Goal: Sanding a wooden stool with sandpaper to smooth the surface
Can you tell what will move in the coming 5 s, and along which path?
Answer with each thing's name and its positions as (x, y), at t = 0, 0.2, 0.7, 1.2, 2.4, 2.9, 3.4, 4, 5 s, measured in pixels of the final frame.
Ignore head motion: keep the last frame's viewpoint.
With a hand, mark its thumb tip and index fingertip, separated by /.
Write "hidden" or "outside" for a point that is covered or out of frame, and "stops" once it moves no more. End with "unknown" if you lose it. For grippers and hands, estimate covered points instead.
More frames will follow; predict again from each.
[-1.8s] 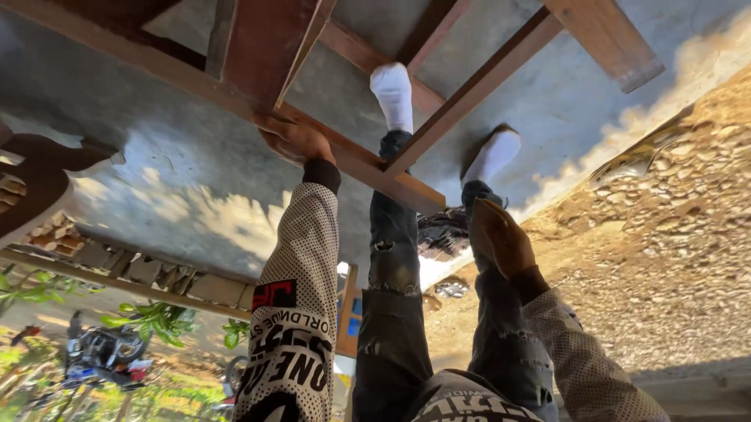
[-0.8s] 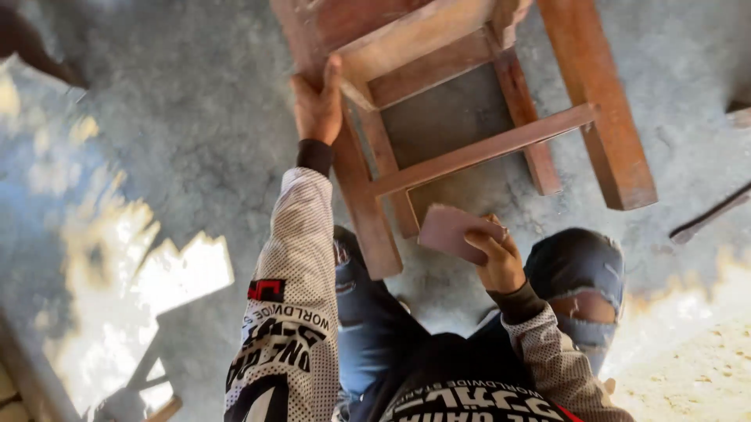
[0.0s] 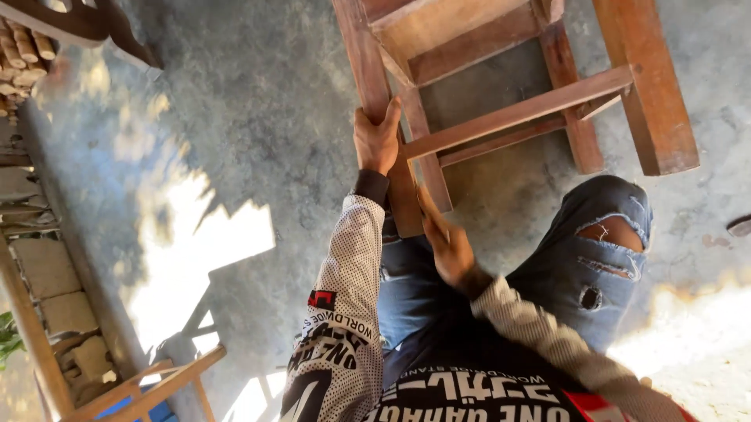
reddish-brown wooden chair: (458, 26) (454, 24) (466, 33) (476, 28) (471, 52) (466, 56) (462, 58) (449, 59) outside
folded brown sandpaper: (427, 211) (431, 239) (420, 216) (428, 246) (429, 237) (422, 211) (431, 208) (429, 217) (429, 230)
left hand: (399, 98)/(382, 113) (396, 106)/(382, 119) (358, 115)/(365, 115) (359, 102)/(368, 103) (385, 105)/(385, 127) (385, 103)/(384, 129) (385, 106)/(385, 128) (383, 103)/(383, 129) (398, 92)/(393, 114)
right hand: (423, 220)/(415, 193) (423, 250)/(417, 218) (415, 222)/(410, 194) (418, 256)/(413, 224) (424, 252)/(416, 218) (417, 223)/(417, 187) (426, 215)/(420, 186) (426, 232)/(420, 197) (430, 241)/(423, 205)

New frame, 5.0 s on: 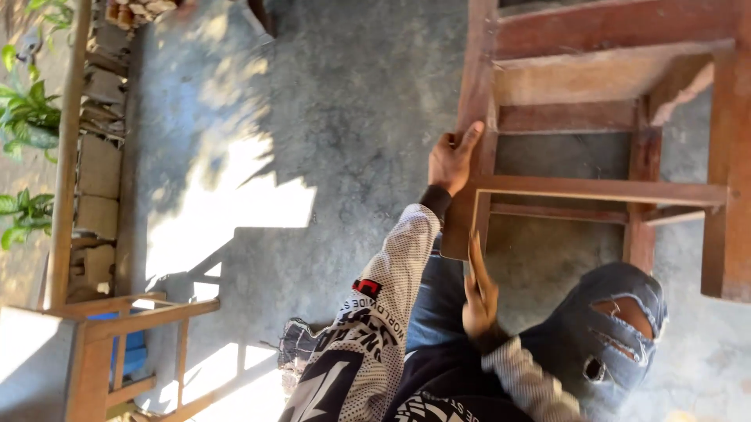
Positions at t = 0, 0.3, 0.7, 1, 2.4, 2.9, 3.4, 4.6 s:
reddish-brown wooden chair: (598, 53) (587, 97) (584, 119) (561, 123) (588, 199) (662, 217) (616, 198) (568, 194)
folded brown sandpaper: (473, 260) (481, 273) (491, 267) (486, 259) hidden (726, 332) (508, 241) (507, 299)
left hand: (481, 132)/(465, 151) (482, 137)/(468, 157) (482, 141)/(468, 164) (483, 135)/(467, 161) outside (572, 375)/(559, 363) (474, 203)/(485, 216) (447, 206)/(454, 209)
right hand: (471, 270)/(473, 235) (476, 280)/(477, 245) (483, 273)/(484, 244) (476, 269)/(485, 234) outside (708, 332)/(728, 296) (497, 255)/(505, 222) (500, 298)/(497, 274)

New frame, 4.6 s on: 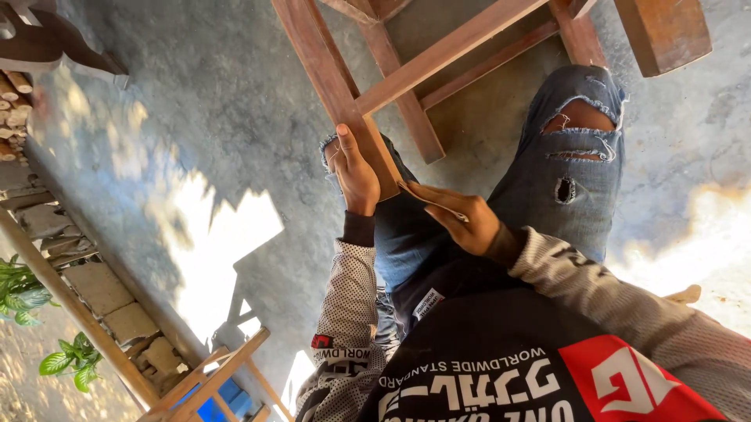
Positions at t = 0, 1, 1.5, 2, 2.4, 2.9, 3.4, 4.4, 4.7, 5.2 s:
reddish-brown wooden chair: (446, 53) outside outside outside (261, 0) outside outside outside outside outside
folded brown sandpaper: (432, 202) (390, 200) (387, 174) (387, 169) (360, 149) (395, 171) (407, 162) (405, 160) (481, 97) (491, 132)
left hand: (344, 135)/(358, 129) (333, 127)/(354, 138) (338, 123)/(366, 137) (323, 118)/(354, 134) (313, 120)/(345, 124) (327, 117)/(354, 130) (347, 103)/(369, 116) (352, 120)/(371, 136) (357, 74)/(342, 75) outside
right hand: (425, 204)/(411, 184) (383, 215)/(376, 167) (379, 196)/(375, 148) (385, 191)/(372, 147) (358, 174)/(345, 130) (387, 186)/(376, 146) (400, 170)/(388, 132) (405, 176)/(391, 141) (496, 96)/(488, 85) (501, 126)/(496, 114)

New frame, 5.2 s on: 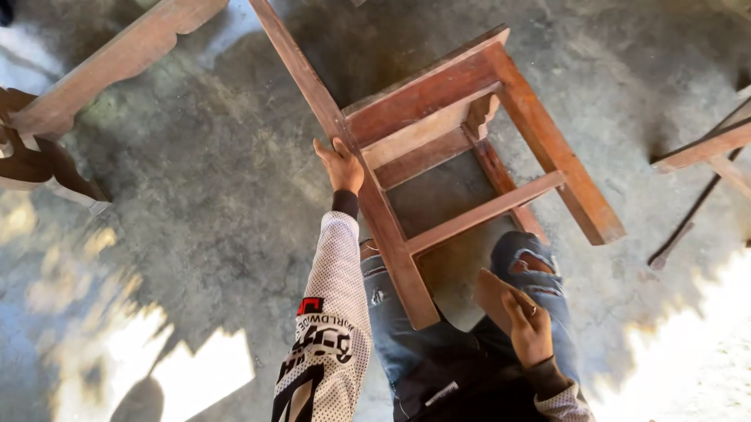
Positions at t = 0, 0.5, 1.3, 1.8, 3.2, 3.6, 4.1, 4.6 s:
reddish-brown wooden chair: (422, 102) (431, 107) (425, 148) (423, 156) (437, 149) (439, 145) (442, 151) (445, 148)
folded brown sandpaper: (498, 299) (443, 312) (453, 302) (397, 264) (377, 226) (377, 237) (383, 224) (397, 262)
left hand: (339, 139)/(318, 137) (339, 129)/(341, 127) (311, 193)/(313, 176) (331, 197)/(330, 210) (344, 198)/(356, 214) stops
right hand: (507, 296)/(501, 285) (448, 307)/(438, 303) (467, 292)/(460, 287) (416, 282)/(405, 266) (376, 237)/(370, 214) (381, 250)/(370, 225) (384, 240)/(378, 217) (385, 248)/(376, 227)

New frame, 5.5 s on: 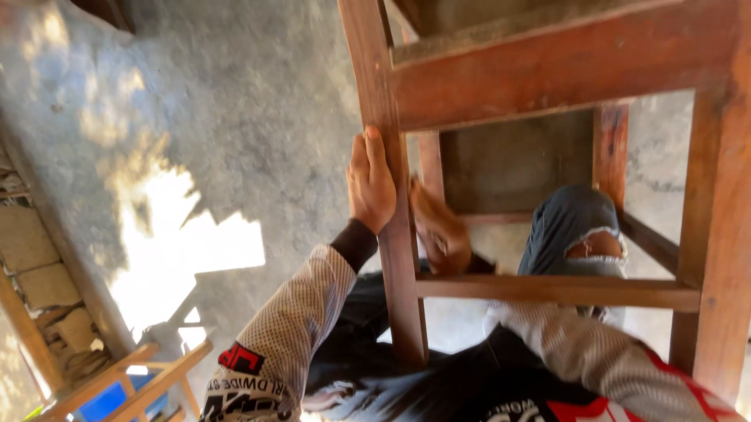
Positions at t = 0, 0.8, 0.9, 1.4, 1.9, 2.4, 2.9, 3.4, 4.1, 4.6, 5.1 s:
reddish-brown wooden chair: (552, 73) (551, 81) (549, 75) (551, 75) (554, 79) (556, 77) (552, 79) (503, 91) (524, 91) (533, 93) (538, 98)
folded brown sandpaper: (419, 213) (414, 184) (410, 180) (415, 207) (411, 184) (420, 217) (416, 181) (416, 210) (416, 180) (420, 180) (423, 224)
left hand: (370, 129)/(383, 159) (368, 134)/(382, 165) (369, 133)/(382, 164) (368, 130)/(380, 163) (372, 136)/(381, 167) (374, 136)/(385, 166) (405, 145)/(391, 161) (378, 134)/(385, 160) (357, 147)/(381, 142) (363, 147)/(384, 137) (362, 147)/(389, 149)
right hand: (419, 222)/(413, 188) (415, 206)/(404, 181) (408, 204)/(402, 174) (410, 216)/(402, 192) (411, 208)/(403, 187) (411, 224)/(404, 198) (407, 189)/(401, 160) (407, 205)/(398, 180) (409, 194)/(402, 166) (420, 204)/(412, 179) (415, 230)/(406, 208)

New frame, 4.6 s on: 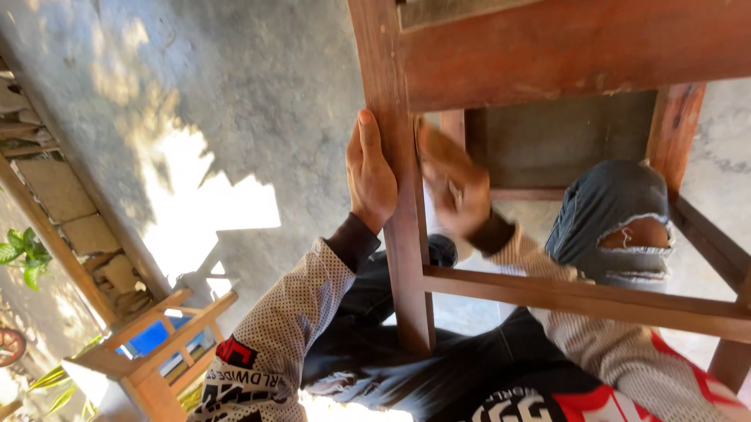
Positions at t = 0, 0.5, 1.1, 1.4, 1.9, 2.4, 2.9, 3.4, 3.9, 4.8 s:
reddish-brown wooden chair: (569, 49) (575, 56) (579, 60) (579, 59) (572, 66) (590, 59) (598, 59) (575, 38) (565, 43) outside
folded brown sandpaper: (428, 158) (429, 208) (431, 215) (426, 210) (420, 170) (427, 181) (451, 188) (522, 228) (610, 278) (548, 284)
left hand: (363, 120)/(389, 105) (362, 120)/(394, 120) (364, 122)/(397, 130) (360, 119)/(396, 124) (368, 126)/(398, 120) (365, 122)/(393, 108) (362, 121)/(390, 105) (373, 110)/(392, 140) (397, 97)/(414, 122) (550, 70)/(532, 111)
right hand: (428, 184)/(419, 157) (420, 215)/(411, 191) (417, 215)/(411, 195) (413, 208)/(408, 191) (416, 193)/(407, 162) (426, 206)/(417, 180) (473, 190)/(461, 169) (513, 299)/(498, 281) (551, 272)/(522, 242) (528, 299)/(548, 253)

